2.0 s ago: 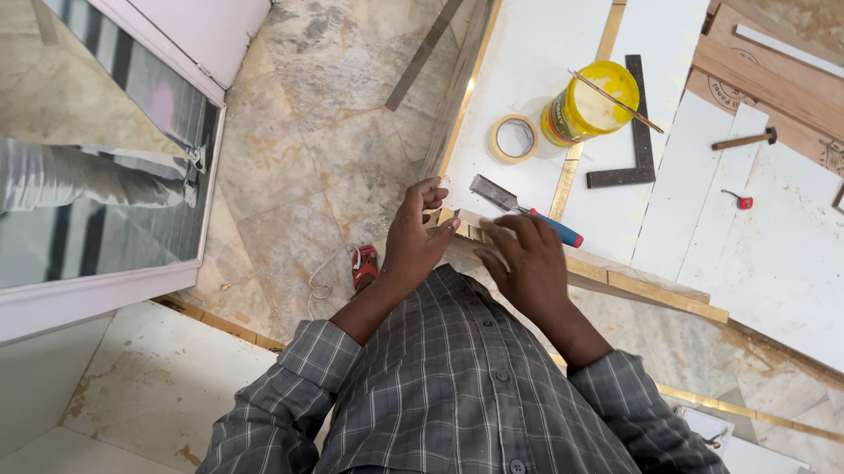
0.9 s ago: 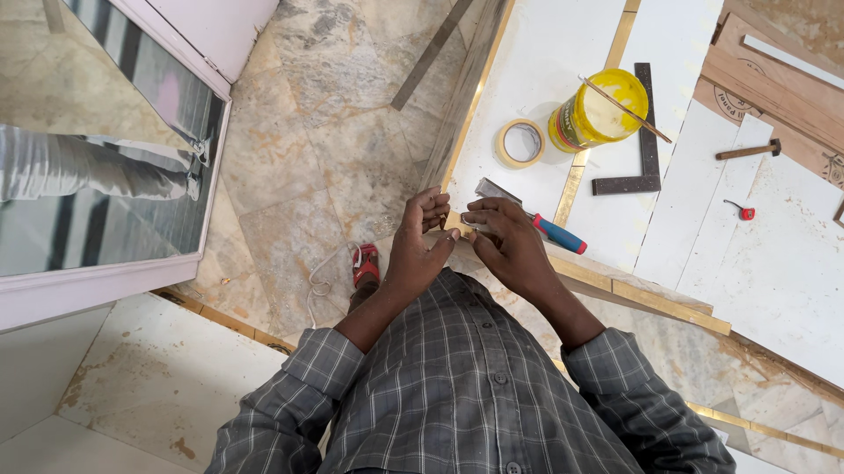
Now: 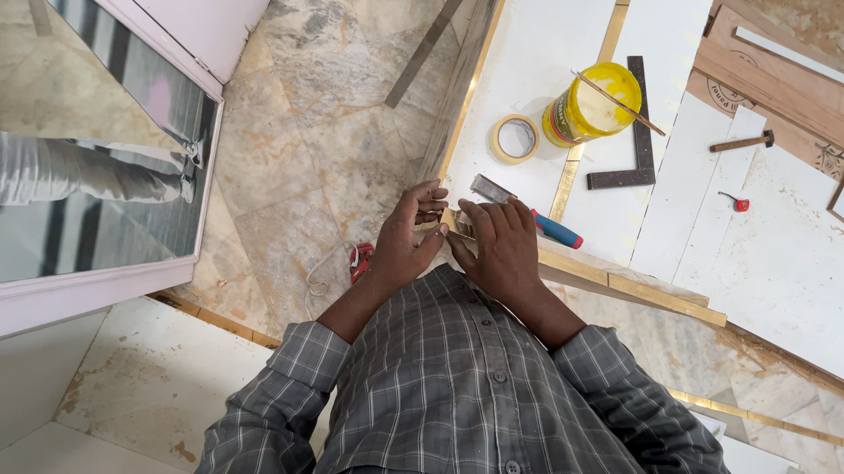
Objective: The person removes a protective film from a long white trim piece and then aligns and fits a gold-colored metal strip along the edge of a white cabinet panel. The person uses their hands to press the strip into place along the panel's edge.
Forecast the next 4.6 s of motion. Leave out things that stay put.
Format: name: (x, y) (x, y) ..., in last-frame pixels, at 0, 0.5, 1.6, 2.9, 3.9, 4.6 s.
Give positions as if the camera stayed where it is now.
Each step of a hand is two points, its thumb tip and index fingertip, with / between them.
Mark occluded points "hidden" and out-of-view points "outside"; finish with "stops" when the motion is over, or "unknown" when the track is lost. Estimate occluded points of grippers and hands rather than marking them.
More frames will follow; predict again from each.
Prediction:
left hand: (445, 228)/(436, 181) (437, 216)/(434, 179) (547, 287)/(566, 263) (655, 307)/(668, 292) (654, 306)/(666, 299) (658, 305)/(670, 298)
right hand: (450, 237)/(462, 201) (444, 230)/(466, 193) (675, 330)/(702, 322) (692, 324)/(716, 309) (683, 326)/(691, 303) (705, 315)/(711, 297)

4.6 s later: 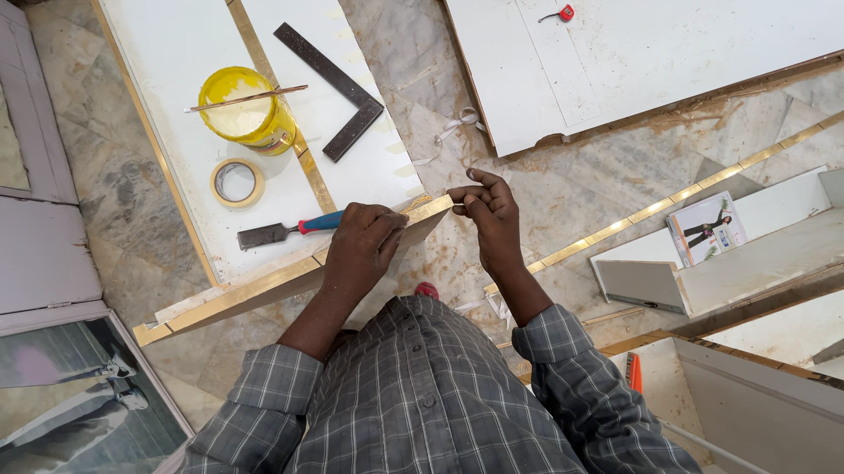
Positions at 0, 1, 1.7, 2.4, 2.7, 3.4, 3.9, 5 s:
left hand: (402, 233)/(403, 221) (405, 231)/(397, 193) (403, 233)/(397, 196) (402, 232)/(399, 199) (402, 233)/(400, 201) (402, 234)/(398, 198) (409, 272)/(409, 234) (276, 314)/(243, 284)
right hand: (469, 197)/(469, 174) (398, 217)/(451, 164) (435, 195)/(483, 152) (441, 195)/(477, 156) (439, 196)/(474, 156) (434, 238)/(425, 208) (448, 241)/(437, 213) (453, 240)/(437, 217)

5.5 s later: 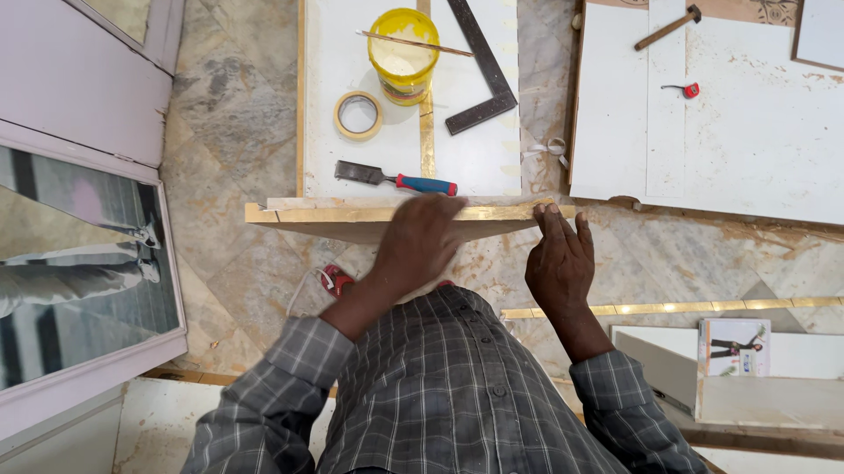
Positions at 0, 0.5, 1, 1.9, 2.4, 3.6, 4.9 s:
gold metal edge strip: (410, 213) (410, 217) (410, 218) (408, 218) (417, 212) (431, 214) (435, 213)
left hand: (459, 246)/(463, 204) (436, 213)/(441, 185) (403, 213)/(413, 172) (528, 180)/(530, 154) (424, 230)/(423, 203) (524, 235)/(517, 197) (504, 238)/(495, 214)
right hand: (550, 235)/(547, 209) (550, 235)/(547, 210) (547, 234)/(544, 208) (545, 236)/(541, 207) (538, 233)/(539, 206) (554, 242)/(529, 206) (573, 229)/(580, 192)

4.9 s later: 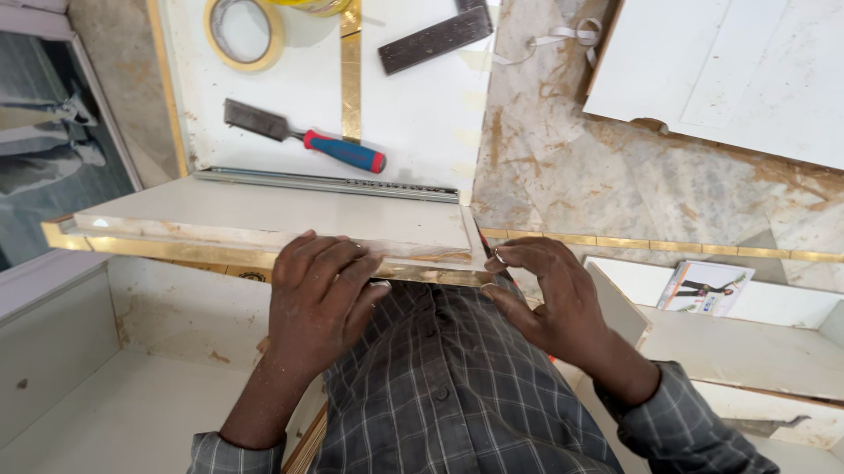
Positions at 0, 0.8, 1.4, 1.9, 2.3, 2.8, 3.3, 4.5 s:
gold metal edge strip: (270, 259) (245, 268) (253, 261) (227, 276) (221, 279) (225, 284) (180, 323) (117, 308)
left hand: (385, 289)/(374, 259) (277, 296)/(231, 273) (144, 267)/(94, 252) (123, 264)/(81, 251) (117, 267)/(82, 257) (105, 264)/(84, 260) (80, 272)/(70, 261) (77, 270)/(64, 257)
right hand: (485, 292)/(504, 252) (399, 291)/(389, 228) (282, 289)/(237, 235) (271, 293)/(222, 253) (266, 293)/(216, 253) (277, 299)/(228, 259) (104, 278)/(70, 255) (44, 261)/(31, 257)

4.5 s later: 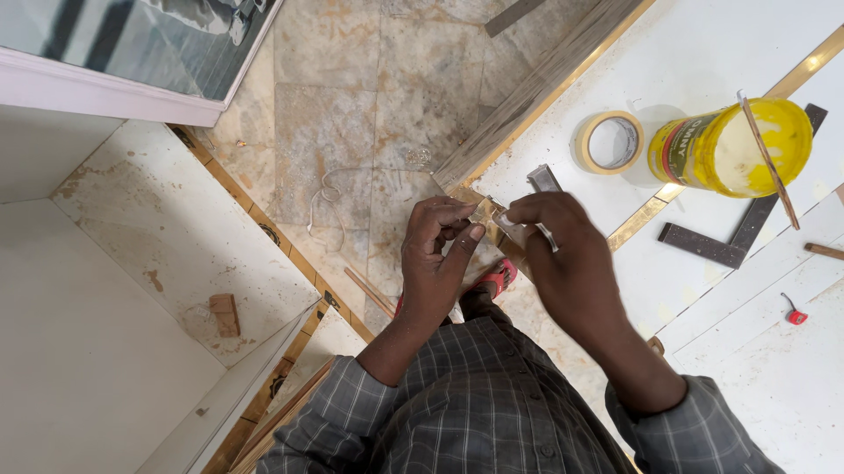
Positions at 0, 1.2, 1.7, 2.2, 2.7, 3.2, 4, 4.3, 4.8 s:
gold metal edge strip: (580, 311) (583, 320) (582, 320) (589, 323) (590, 325) (594, 325) (575, 299) (566, 289) (572, 294)
left hand: (479, 228)/(472, 210) (478, 229)/(471, 210) (472, 224)/(474, 209) (498, 245)/(473, 200) (482, 222)/(466, 200) (478, 222)/(482, 200) (493, 220)/(474, 188) (497, 215)/(474, 185) (499, 213)/(475, 181)
right hand: (532, 232)/(515, 217) (548, 239)/(526, 205) (539, 238)/(536, 213) (522, 265)/(539, 230) (525, 266)/(533, 229) (530, 266)/(538, 232) (528, 228)/(504, 181) (528, 212)/(498, 178) (536, 186)/(505, 165)

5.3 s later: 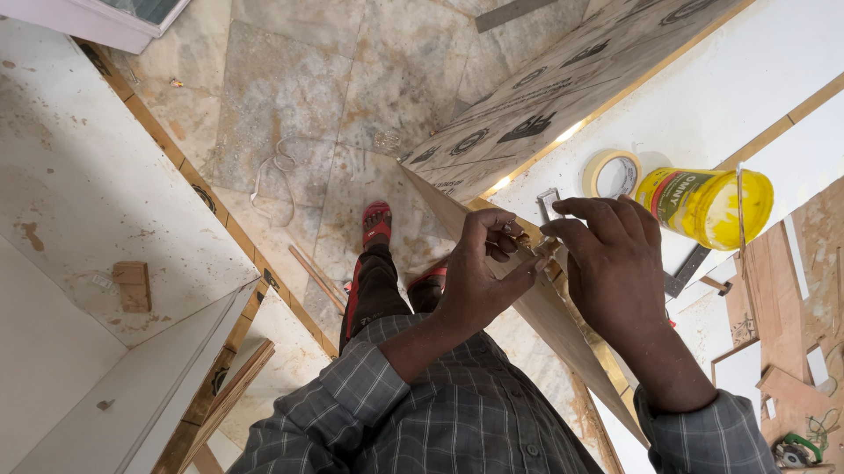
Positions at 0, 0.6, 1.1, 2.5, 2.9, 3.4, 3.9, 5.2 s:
gold metal edge strip: (611, 366) (609, 365) (612, 364) (628, 369) (625, 366) (638, 363) (636, 369) (635, 391)
left hand: (542, 267)/(513, 222) (544, 267)/(512, 220) (544, 268)/(514, 217) (523, 278)/(518, 252) (518, 277)/(513, 253) (522, 280)/(524, 256) (530, 281)/(564, 257) (523, 284)/(553, 261)
right hand: (569, 241)/(552, 227) (592, 237)/(579, 210) (554, 254)/(540, 233) (574, 288)/(564, 254) (572, 275)/(559, 254) (544, 294)/(578, 255) (548, 291)/(590, 266) (556, 312)/(569, 293)

